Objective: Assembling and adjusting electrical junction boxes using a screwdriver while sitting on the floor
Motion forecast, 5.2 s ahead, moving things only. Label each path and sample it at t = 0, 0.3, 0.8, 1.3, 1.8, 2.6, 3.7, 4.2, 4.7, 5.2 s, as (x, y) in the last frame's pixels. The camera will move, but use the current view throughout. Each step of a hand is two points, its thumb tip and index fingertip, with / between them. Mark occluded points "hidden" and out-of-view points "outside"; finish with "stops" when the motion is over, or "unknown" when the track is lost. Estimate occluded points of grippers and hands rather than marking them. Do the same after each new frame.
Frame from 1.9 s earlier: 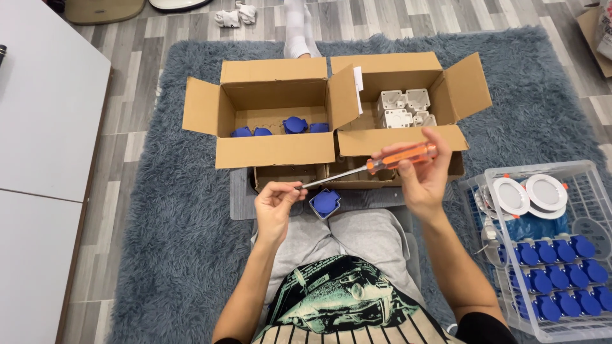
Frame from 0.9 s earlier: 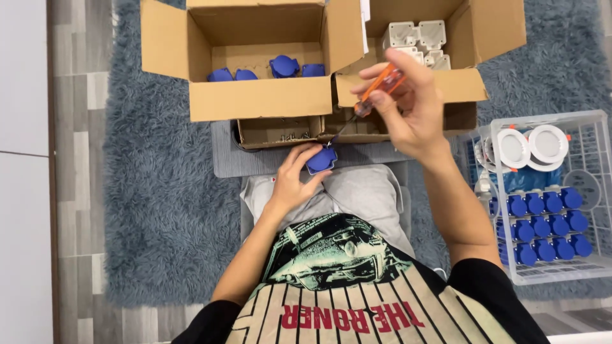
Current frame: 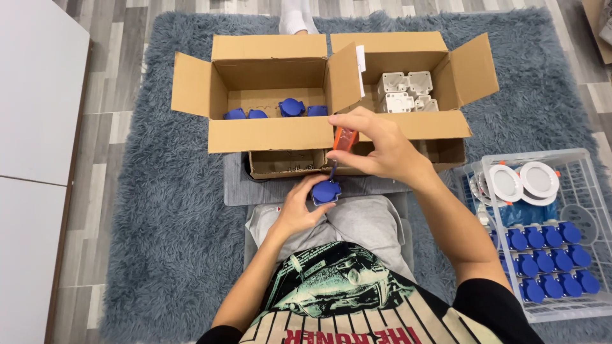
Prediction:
orange-handled screwdriver: (341, 148) (339, 154) (343, 153) (338, 160) (337, 159) (343, 165) (343, 171) (337, 164) (343, 161) (343, 166)
right hand: (331, 154)/(328, 117) (336, 157)/(322, 122) (329, 154)/(326, 127) (349, 164)/(318, 138) (319, 165)/(312, 134) (327, 170)/(315, 142) (356, 174)/(319, 148) (324, 171)/(312, 137) (334, 165)/(324, 136) (353, 167)/(326, 146)

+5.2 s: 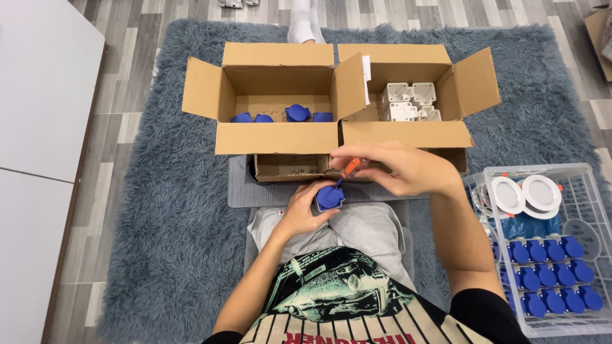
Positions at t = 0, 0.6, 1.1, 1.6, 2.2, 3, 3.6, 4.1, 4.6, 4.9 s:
orange-handled screwdriver: (349, 170) (351, 171) (349, 162) (356, 157) (352, 158) (352, 164) (384, 172) (384, 185) (387, 189) (388, 193)
small metal screw: hidden hidden hidden hidden hidden hidden (302, 174) (301, 191) (313, 199) (318, 206)
left hand: (338, 215)/(334, 184) (338, 215)/(334, 185) (339, 213)/(334, 182) (339, 211)/(332, 181) (343, 211)/(324, 179) (326, 204)/(311, 181) (297, 193)/(290, 172) (299, 195)/(302, 184) (308, 203)/(315, 197) (315, 208)/(321, 204)
right hand: (359, 172)/(333, 150) (354, 174)/(330, 151) (335, 167)/(338, 132) (357, 160)/(378, 139) (349, 164)/(361, 149) (348, 168)/(359, 153) (410, 172)/(430, 161) (411, 182)/(429, 172) (410, 188)/(429, 172) (410, 190)/(425, 168)

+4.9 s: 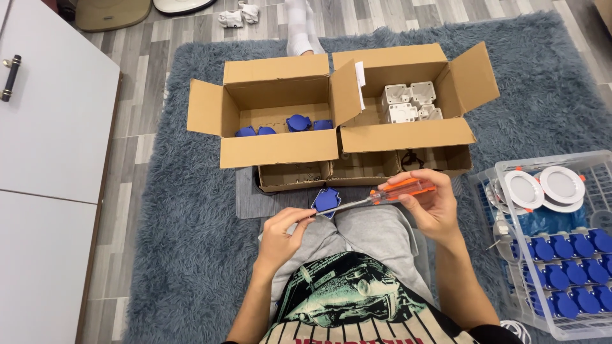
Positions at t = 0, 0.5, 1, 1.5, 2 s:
orange-handled screwdriver: (381, 197) (385, 192) (366, 168) (357, 177) (349, 181)
small metal screw: (313, 215) (321, 204) (330, 193) (327, 199) hidden
left hand: (312, 217)/(317, 212) (337, 236)/(337, 219) (336, 219)/(327, 193) stops
right hand: (402, 193)/(414, 170) (396, 188)/(414, 151) (374, 165)/(391, 131) (361, 178)/(369, 148) (340, 186)/(342, 157)

